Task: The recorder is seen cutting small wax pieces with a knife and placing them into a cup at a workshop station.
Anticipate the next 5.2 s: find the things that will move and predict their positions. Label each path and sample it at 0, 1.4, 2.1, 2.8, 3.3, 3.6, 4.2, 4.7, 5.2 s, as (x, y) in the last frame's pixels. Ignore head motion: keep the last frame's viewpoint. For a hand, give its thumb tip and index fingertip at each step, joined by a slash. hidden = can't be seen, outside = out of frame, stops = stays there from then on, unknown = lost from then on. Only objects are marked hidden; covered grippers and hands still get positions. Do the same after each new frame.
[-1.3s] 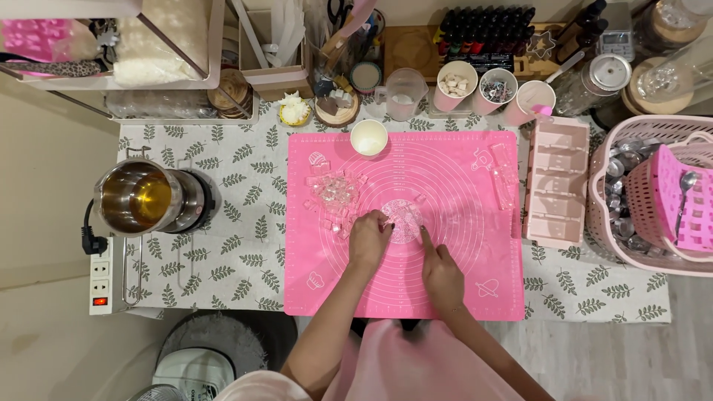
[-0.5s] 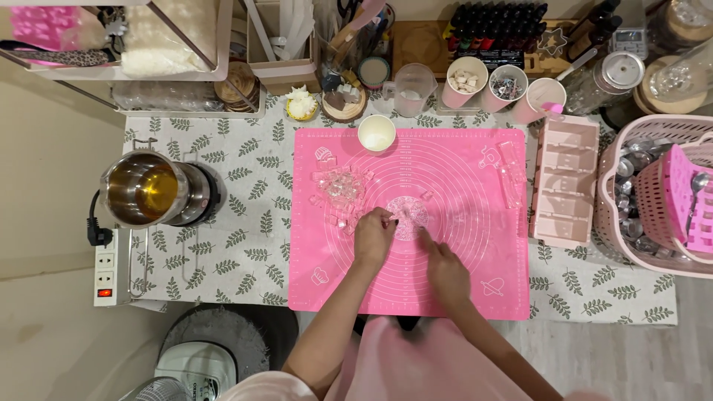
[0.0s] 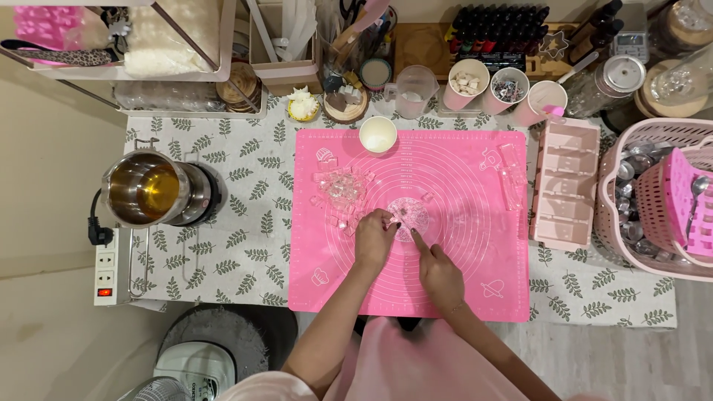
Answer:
pink-handled knife: (416, 235) (469, 230) (469, 219) (444, 215) (565, 218) (592, 229) (553, 206) (477, 209) (445, 220)
clear wax strip: (403, 221) (423, 202) (408, 204) (342, 200) hidden hidden hidden hidden hidden
clear wax strip: (510, 189) (510, 189) (510, 189) (510, 189) (518, 196) (532, 194) (520, 186) (432, 204) (412, 217)
left hand: (393, 224)/(389, 219) (421, 210)/(423, 197) (417, 216)/(412, 202) (349, 209)/(343, 189) (492, 207)/(514, 204) (510, 210)/(523, 201) (514, 198)/(513, 188) (429, 208)/(423, 194) (408, 224)/(407, 207)
right hand: (424, 254)/(415, 231) (473, 255)/(476, 230) (473, 248)/(475, 220) (451, 237)/(452, 211) (561, 242)/(571, 215) (589, 253)/(600, 228) (555, 227)/(561, 197) (480, 228)/(484, 200) (448, 240)/(450, 211)

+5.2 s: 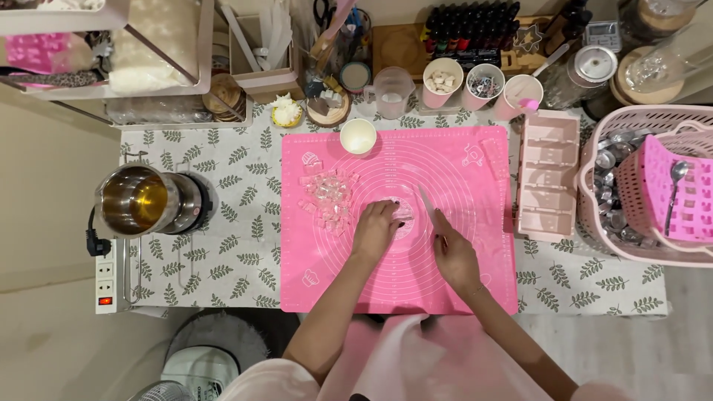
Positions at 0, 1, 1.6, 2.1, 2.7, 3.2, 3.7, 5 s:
pink-handled knife: (433, 217) (423, 235) (416, 240) (410, 241) (414, 243) (400, 243) (407, 237) (437, 228)
clear wax strip: (399, 215) (393, 222) (393, 224) (389, 224) (390, 224) (389, 225) (386, 225) (401, 213)
left hand: (397, 222)/(396, 206) (385, 227)/(385, 216) (385, 228)/(382, 219) (382, 230)/(380, 219) (383, 228)/(380, 218) (381, 228)/(378, 220) (380, 228)/(376, 219) (406, 226)/(399, 200)
right hand: (437, 237)/(438, 208) (423, 257)/(423, 228) (420, 262)/(419, 233) (412, 262)/(413, 235) (416, 263)/(417, 235) (403, 262)/(401, 235) (408, 258)/(409, 231) (441, 254)/(443, 223)

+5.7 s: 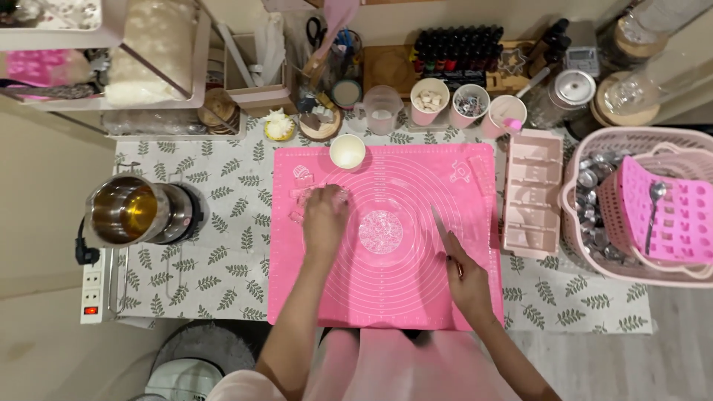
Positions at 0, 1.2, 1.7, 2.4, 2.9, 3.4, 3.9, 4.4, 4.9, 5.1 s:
pink-handled knife: (444, 236) (540, 238) (549, 236) (549, 231) (540, 224) (457, 225) (433, 220) (452, 223) (471, 226) (471, 226)
clear wax strip: (481, 175) (501, 170) (495, 171) (494, 175) (495, 149) (391, 228) (382, 226) (388, 226) (396, 220) (394, 221)
left hand: (345, 201)/(340, 190) (489, 184)/(516, 164) (487, 183)/(497, 171) (491, 185)/(490, 172) (492, 165)/(481, 151) (393, 224)/(394, 224) (380, 238)/(366, 224) (376, 240)/(370, 223) (390, 235)/(383, 221) (394, 238)/(382, 212)
right hand: (453, 262)/(452, 233) (533, 265)/(543, 239) (541, 262)/(548, 240) (540, 258)/(542, 238) (530, 246)/(539, 222) (459, 250)/(465, 220) (430, 224)/(440, 214) (446, 201)/(440, 184) (549, 107)/(554, 98) (540, 119)/(551, 103)

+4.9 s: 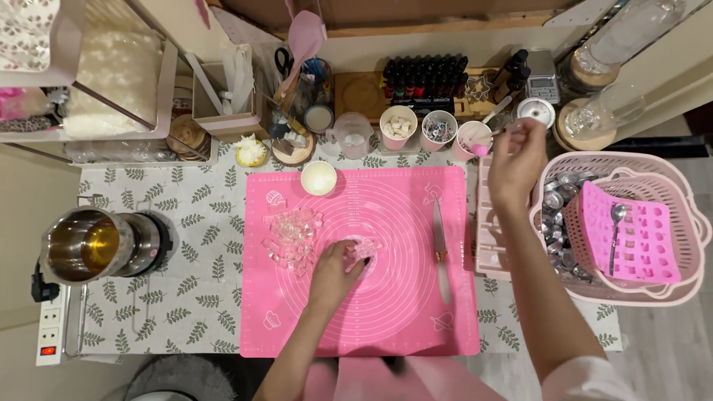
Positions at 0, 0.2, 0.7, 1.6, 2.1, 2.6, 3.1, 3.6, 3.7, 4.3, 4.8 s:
pink-handled knife: (440, 250) (440, 250) (436, 244) (381, 267) (382, 278) (370, 267) (375, 274) (359, 263) (363, 269) (362, 271) (357, 270)
clear wax strip: (365, 247) (363, 248) (360, 248) (358, 252) (354, 254) (354, 252) (349, 256) stops
left hand: (360, 263)/(353, 249) (365, 267)/(351, 240) (360, 267)/(351, 243) (353, 264)/(348, 253) (351, 263)/(346, 249) (349, 265)/(346, 251) (347, 262)/(342, 249) (344, 263)/(341, 253) stops
right hand: (502, 135)/(506, 126) (496, 145)/(505, 130) (433, 266)/(446, 251) (388, 288)/(382, 260) (386, 301)/(383, 275) (378, 288)/(372, 261) (383, 301)/(380, 273) (372, 295)/(364, 265) (376, 300)/(367, 270) (372, 302)/(368, 273) (366, 300)/(361, 270)

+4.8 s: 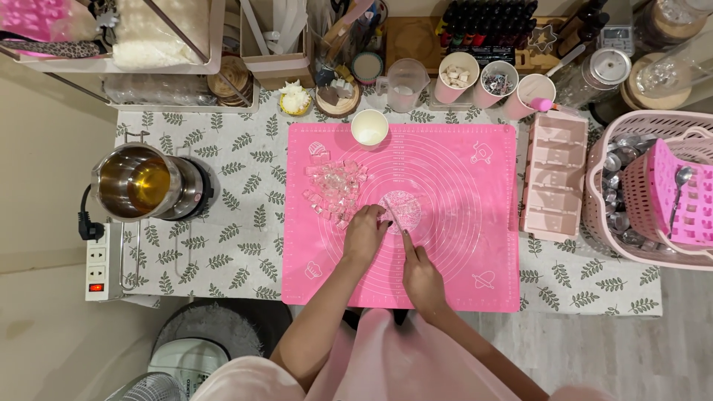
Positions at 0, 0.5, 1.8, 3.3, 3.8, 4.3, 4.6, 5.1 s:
pink-handled knife: (402, 231) (405, 236) (430, 220) (472, 205) (472, 212) stops
clear wax strip: (390, 215) (390, 215) (389, 216) (406, 213) (410, 210) (400, 207) (397, 212) (423, 215)
left hand: (386, 223)/(382, 213) (382, 219)/(380, 213) (392, 219)/(382, 212) (407, 227)/(398, 202) (404, 221)/(395, 207) (397, 213)/(388, 202) (377, 203)/(373, 189) (410, 222)/(404, 198)
right hand: (409, 260)/(406, 231) (417, 269)/(410, 236) (431, 246)/(436, 217) (449, 213)/(452, 187) (427, 207)/(422, 201) (435, 192)/(431, 196) (415, 220)/(412, 206) (451, 205)/(432, 200)

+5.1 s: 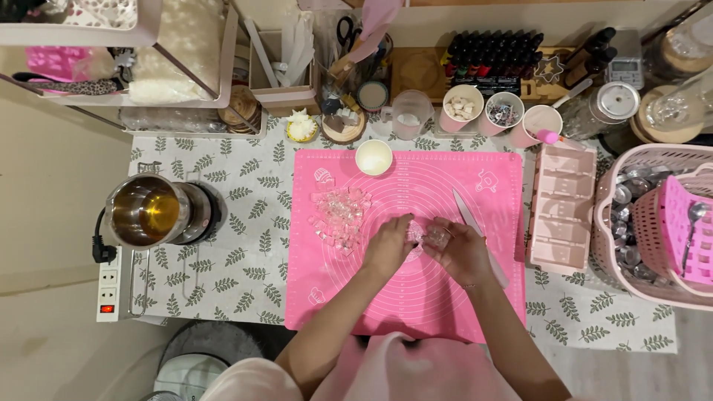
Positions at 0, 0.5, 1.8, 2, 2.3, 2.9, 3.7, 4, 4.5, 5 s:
pink-handled knife: (477, 232) (477, 232) (477, 232) (477, 232) (477, 232) (477, 232) (477, 232) (471, 226) (406, 219) (373, 223)
clear wax strip: (427, 235) (422, 228) (355, 220) (342, 221) hidden hidden hidden hidden hidden hidden
left hand: (414, 243)/(408, 219) (399, 234)/(393, 224) (348, 218)/(352, 198) (329, 216)/(331, 203) (327, 228)/(325, 218) (334, 228)/(335, 213) (343, 238)/(327, 209) (335, 231)/(334, 220) (374, 222)/(371, 201) (371, 209)/(378, 206)
right hand: (455, 225)/(435, 221) (443, 209)/(427, 216) (361, 205)/(356, 219) (354, 211)/(346, 217) (351, 225)/(350, 218) (345, 222)/(336, 215) (363, 200)/(360, 184) (467, 224)/(475, 223) (419, 240)/(410, 239) (396, 246)/(385, 251)

